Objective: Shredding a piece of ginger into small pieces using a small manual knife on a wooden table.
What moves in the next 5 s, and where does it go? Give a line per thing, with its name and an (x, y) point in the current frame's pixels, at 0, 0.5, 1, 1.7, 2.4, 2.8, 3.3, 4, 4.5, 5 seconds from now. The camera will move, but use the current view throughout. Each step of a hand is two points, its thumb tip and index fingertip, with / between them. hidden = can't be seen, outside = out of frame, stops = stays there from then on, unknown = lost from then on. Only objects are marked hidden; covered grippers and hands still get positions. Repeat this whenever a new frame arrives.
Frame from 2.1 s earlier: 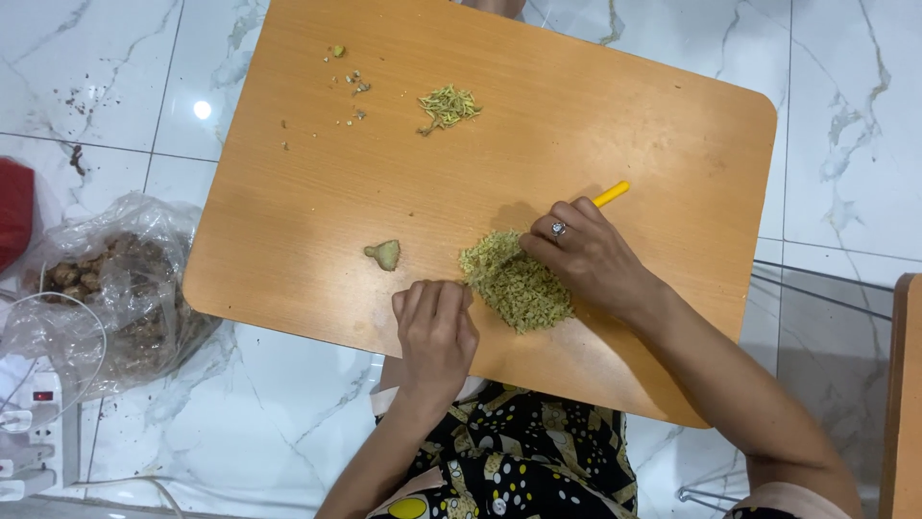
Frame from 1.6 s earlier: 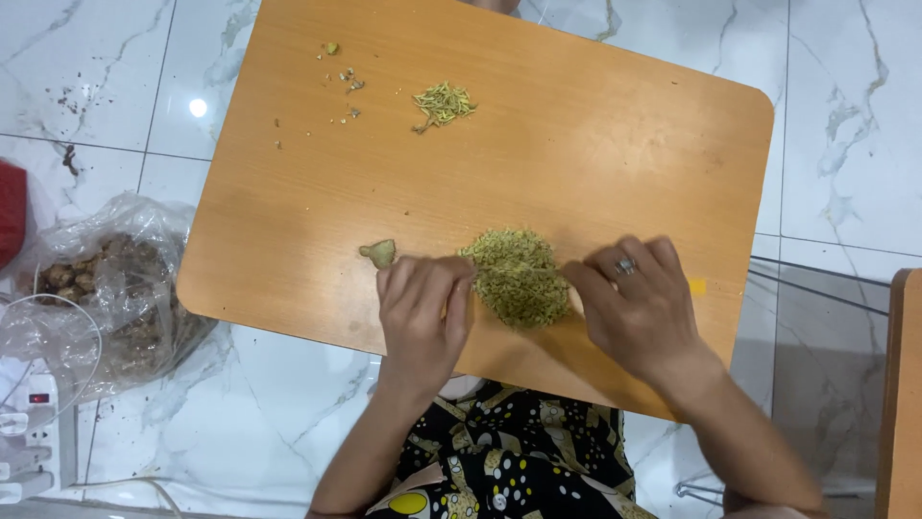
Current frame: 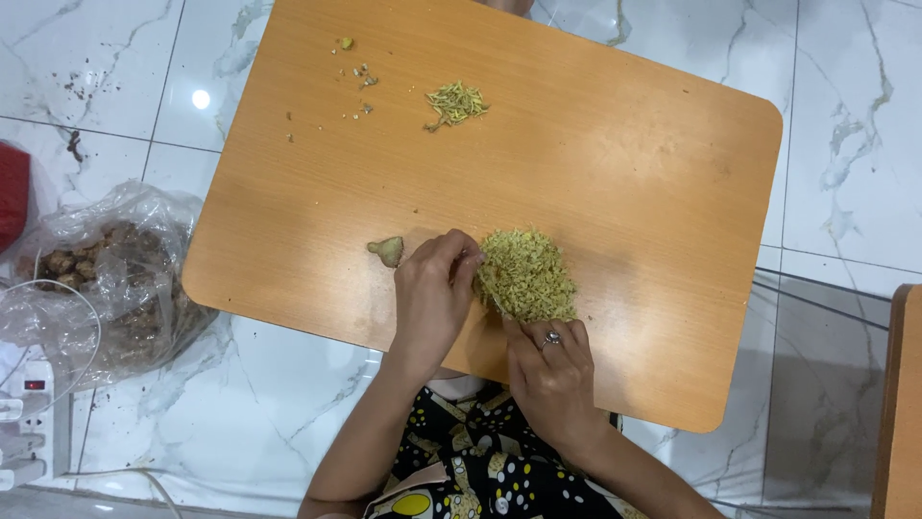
left hand: (471, 259)/(475, 256) (470, 259)/(471, 256) (482, 260)/(475, 254) (478, 258)/(479, 255) (463, 279)/(489, 254) (460, 290)/(481, 262) (452, 297)/(474, 260) (460, 295)/(480, 255) (466, 300)/(481, 257) (467, 289)/(480, 258)

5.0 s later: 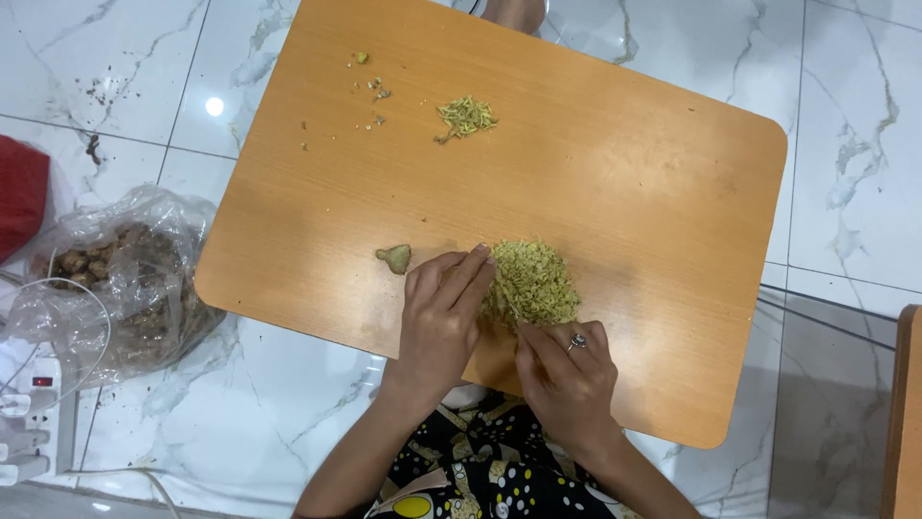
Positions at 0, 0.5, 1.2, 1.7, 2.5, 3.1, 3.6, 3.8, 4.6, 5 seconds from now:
small knife with yellow handle: (520, 323) (507, 321) (514, 319) (517, 315) (537, 323) (535, 318) (555, 318) (564, 319) (557, 320) (564, 321)
left hand: (478, 293)/(492, 263) (458, 299)/(481, 265) (464, 296)/(492, 258) (470, 294)/(497, 256) (485, 295)/(514, 259) (488, 294)/(516, 257) (504, 292)/(537, 253) (511, 290)/(545, 255) (521, 293)/(541, 256) (518, 297)/(548, 256)
right hand: (527, 337)/(520, 326) (513, 339)/(507, 323) (521, 336)/(515, 319) (518, 332)/(517, 314) (538, 341)/(537, 323) (540, 334)/(537, 316) (559, 331)/(555, 317) (566, 333)/(564, 317) stops

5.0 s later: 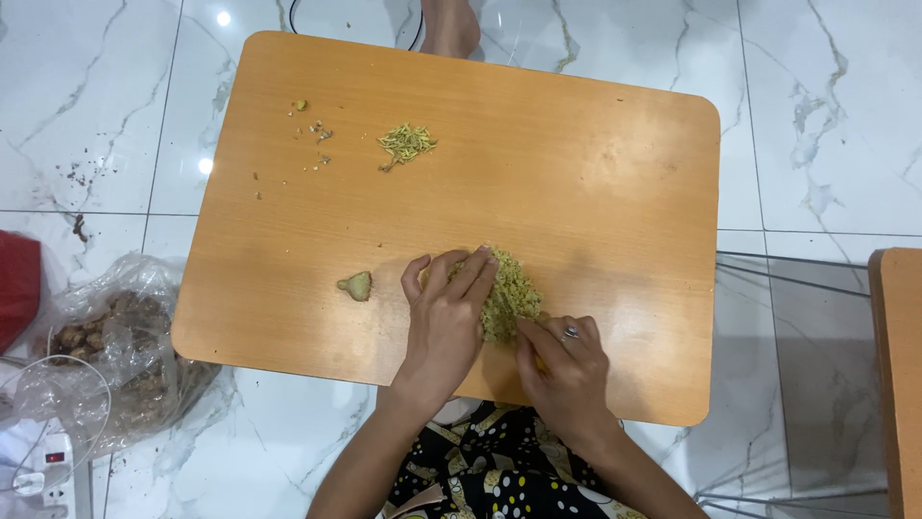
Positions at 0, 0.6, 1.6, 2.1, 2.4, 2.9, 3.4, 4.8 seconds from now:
small knife with yellow handle: (519, 320) (530, 315) (532, 319) (540, 316) (536, 317) (529, 316) (546, 310) (558, 302)
left hand: (472, 304)/(492, 260) (489, 293)/(506, 258) (498, 295)/(504, 258) (498, 300)/(514, 263) (497, 302)/(509, 263) (499, 301)/(507, 260) (510, 298)/(529, 259) (466, 295)/(486, 295)
right hand: (525, 333)/(519, 321) (537, 331)/(531, 316) (538, 336)/(530, 316) (546, 330)/(538, 312) (541, 332)/(534, 315) (539, 337)/(530, 310) (555, 329)/(547, 306) (566, 297)/(554, 300)

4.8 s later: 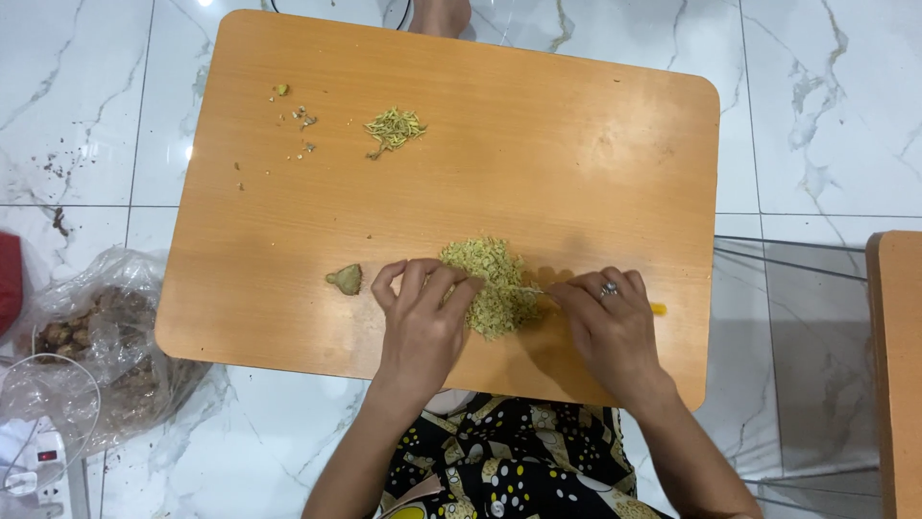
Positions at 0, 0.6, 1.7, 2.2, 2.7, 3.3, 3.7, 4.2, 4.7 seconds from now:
small knife with yellow handle: (555, 294) (545, 279) (539, 292) (534, 289) (530, 295) (533, 285) stops
left hand: (460, 288)/(481, 288) (452, 307)/(471, 304) (452, 319)/(462, 306) (454, 318)/(464, 308) (444, 320)/(459, 307) (443, 318)/(458, 301) (441, 307)/(460, 307) (453, 308)/(466, 307) (450, 311)/(466, 308)
right hand: (563, 289)/(550, 292) (549, 266)/(538, 280) (548, 297)/(534, 284) (539, 295)/(526, 283) (534, 298)/(524, 286) (536, 287)/(527, 277) (535, 269)/(526, 288) (546, 270)/(540, 287) (547, 272)/(537, 286)

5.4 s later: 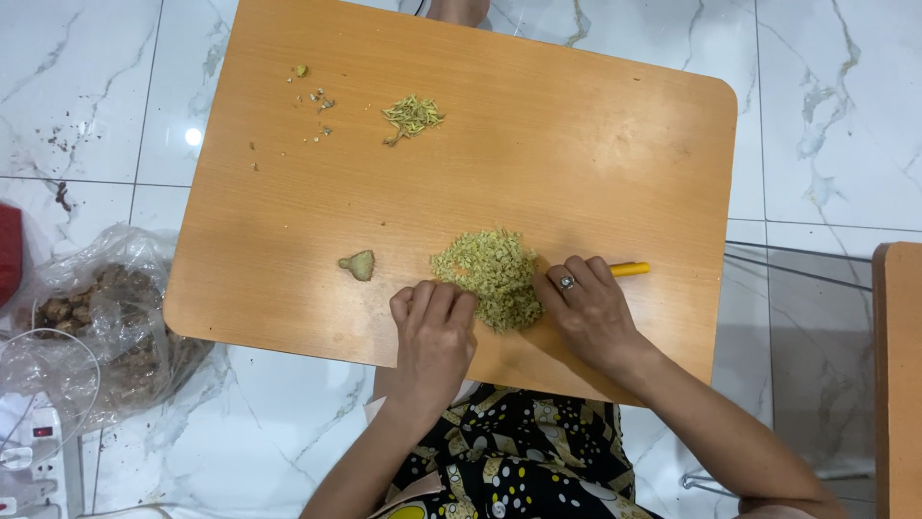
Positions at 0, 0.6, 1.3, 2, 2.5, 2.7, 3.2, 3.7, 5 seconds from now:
small knife with yellow handle: (545, 284) (551, 292) (541, 290) (547, 280) (546, 299) (545, 299) (546, 296) (556, 321) (532, 271)
left hand: (459, 304)/(474, 305) (459, 310)/(475, 311) (456, 307)/(473, 310) (458, 297)/(469, 292) (462, 312)/(475, 315) (462, 312)/(477, 318) (457, 303)/(475, 309) (472, 334)/(480, 327) (445, 290)/(462, 295)
right hand: (549, 272)/(535, 280) (560, 275)/(551, 298) (551, 284)/(534, 290) (559, 272)/(551, 289) (561, 292)/(542, 302) (555, 292)/(542, 304) (553, 286)/(543, 296) (572, 323)/(552, 315) (537, 261)/(526, 272)

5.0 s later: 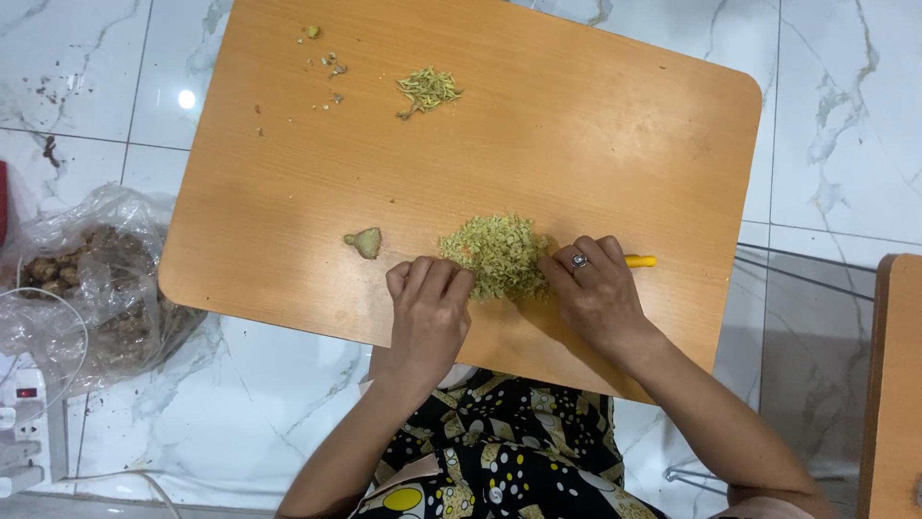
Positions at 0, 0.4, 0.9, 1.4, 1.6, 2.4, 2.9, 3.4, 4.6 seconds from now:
small knife with yellow handle: (547, 265) (542, 300) (515, 305) (485, 320) (493, 310) (526, 307) (526, 297) (526, 300) (513, 313)
left hand: (456, 278)/(474, 285) (443, 271)/(459, 277) (439, 264)/(442, 280) (418, 276)/(431, 274) (431, 266)/(446, 265) (456, 254)/(469, 255) (455, 258)/(468, 254) (447, 259)/(451, 275) (437, 266)/(445, 266)
right hand: (554, 255)/(541, 265) (549, 295)/(539, 302) (511, 295)/(510, 303) (492, 322)/(488, 312) (499, 316)/(494, 307) (531, 307)/(529, 302) (533, 301)/(525, 291) (524, 296)/(521, 301) (517, 310)/(511, 307)

